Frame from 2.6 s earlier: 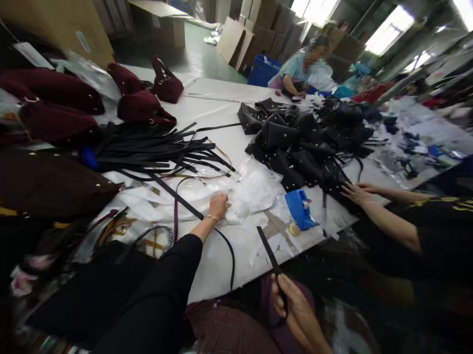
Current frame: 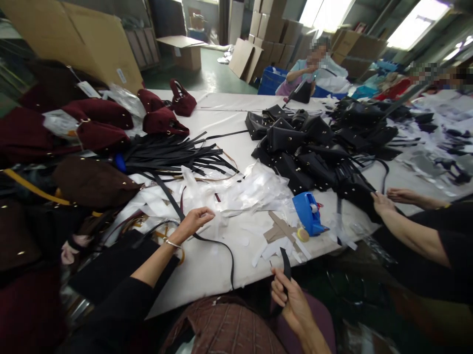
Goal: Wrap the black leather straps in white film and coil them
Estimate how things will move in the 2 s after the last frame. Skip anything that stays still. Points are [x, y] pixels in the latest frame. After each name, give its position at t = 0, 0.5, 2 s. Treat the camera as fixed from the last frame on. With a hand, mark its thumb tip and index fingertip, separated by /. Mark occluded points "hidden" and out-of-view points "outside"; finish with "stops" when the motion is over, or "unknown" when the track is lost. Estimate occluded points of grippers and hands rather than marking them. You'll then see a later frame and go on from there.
black leather strap: [286, 275] [241, 270] outside
white film sleeve: [205, 218] [208, 292] outside
left hand: [214, 216]/[212, 219] [220, 292]/[216, 300] outside
right hand: [276, 268]/[272, 271] [223, 297]/[223, 289] outside

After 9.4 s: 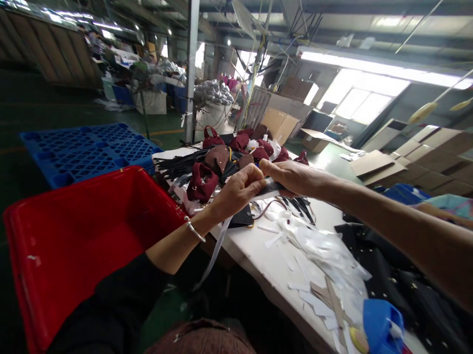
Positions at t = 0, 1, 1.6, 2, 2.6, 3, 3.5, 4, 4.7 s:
black leather strap: [262, 187] [314, 222] [285, 262] [307, 236] [278, 252] [286, 228] [270, 242] [272, 230] [293, 218]
white film sleeve: [224, 228] [309, 226] [284, 262] [304, 240] [274, 253] [285, 230] [268, 240] [268, 230] [295, 213]
right hand: [257, 162]/[263, 187] [329, 222]/[311, 223] [298, 278]/[293, 284] [319, 236]/[306, 232] [291, 243]/[276, 259] [282, 233]/[278, 233] [279, 231]/[264, 246] [268, 241]/[270, 248] [291, 215]/[284, 213]

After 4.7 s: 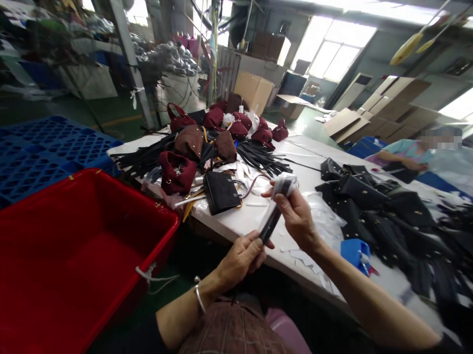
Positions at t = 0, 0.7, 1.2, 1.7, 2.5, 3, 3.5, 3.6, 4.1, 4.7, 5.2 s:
black leather strap: [279, 199] [273, 253] [296, 264] [286, 245] [271, 234] [272, 235] [272, 235] [272, 234] [271, 234] [275, 218] [270, 216]
white film sleeve: [281, 193] [273, 251] [296, 264] [286, 243] [271, 234] [272, 235] [272, 235] [272, 234] [271, 234] [276, 218] [271, 216]
brown and white paper strip: hidden hidden hidden hidden hidden [311, 245] [311, 245] [311, 245] [312, 242] [302, 233] [306, 238]
brown and white paper strip: hidden hidden hidden hidden hidden hidden hidden hidden [319, 236] [309, 223] [307, 219]
left hand: [258, 234]/[268, 243] [263, 230]/[270, 232] [288, 255]/[286, 262] [288, 253]/[284, 256] [268, 241]/[270, 240] [269, 240]/[272, 240] [270, 240]/[272, 239] [270, 240]/[272, 239] [269, 240]/[271, 240] [277, 220]/[272, 222] [271, 218]/[267, 220]
right hand: [277, 198]/[269, 196] [274, 239]/[268, 262] [300, 238]/[301, 265] [292, 234]/[287, 243] [271, 241]/[273, 243] [320, 252]/[320, 251] [323, 255]/[319, 252] [322, 255]/[319, 250] [323, 252]/[318, 253] [302, 238]/[302, 247] [302, 240]/[307, 245]

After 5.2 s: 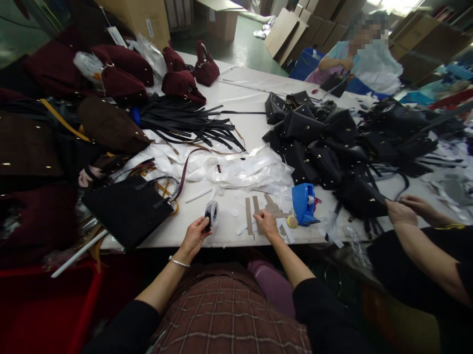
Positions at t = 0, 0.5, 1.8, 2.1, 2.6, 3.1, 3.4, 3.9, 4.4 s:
black leather strap: [211, 215] [218, 208] [239, 213] [239, 212] [233, 219] [238, 220] [241, 223] [248, 222] [248, 212]
white film sleeve: [212, 214] [220, 207] [239, 211] [240, 210] [234, 216] [240, 216] [243, 220] [250, 219] [248, 209]
brown and white paper strip: [257, 213] [240, 220] [221, 217] [228, 217] [226, 224] [233, 225] [243, 232] [247, 228] [248, 220]
left hand: [211, 218]/[209, 220] [215, 215]/[214, 215] [235, 228]/[234, 222] [235, 227]/[233, 227] [222, 222]/[225, 227] [222, 232]/[235, 231] [238, 226]/[235, 227] [248, 223]/[245, 226] [251, 219]/[243, 217]
right hand: [255, 215]/[260, 219] [248, 224]/[253, 232] [237, 222]/[238, 225] [237, 217]/[241, 225] [226, 226]/[230, 226] [233, 225]/[236, 229] [244, 226]/[239, 230] [249, 225]/[248, 228] [255, 219]/[253, 226]

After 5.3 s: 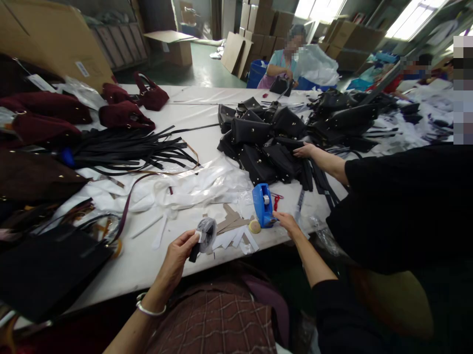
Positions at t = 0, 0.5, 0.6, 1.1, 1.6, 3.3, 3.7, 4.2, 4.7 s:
black leather strap: [205, 236] [213, 236] [214, 235] [218, 231] [212, 230] hidden hidden hidden hidden
white film sleeve: [207, 234] [215, 234] [216, 234] [220, 228] [212, 227] hidden hidden hidden hidden
brown and white paper strip: [200, 236] [209, 235] [211, 234] [217, 236] [210, 238] hidden hidden hidden hidden
piece of clear tape: hidden [275, 226] [274, 226] [225, 238] [212, 239] hidden hidden hidden hidden
left hand: [200, 235]/[202, 234] [211, 233]/[211, 234] [214, 233]/[213, 234] [220, 235]/[218, 234] [211, 245]/[211, 237] [186, 246]/[188, 242] [139, 236]/[142, 233] [128, 185]/[132, 178] [131, 170]/[132, 175]
right hand: [274, 211]/[274, 215] [276, 222]/[276, 226] [276, 225]/[277, 231] [228, 237]/[229, 240] [212, 236]/[219, 241] [305, 157]/[302, 168] [228, 215]/[232, 220] unknown

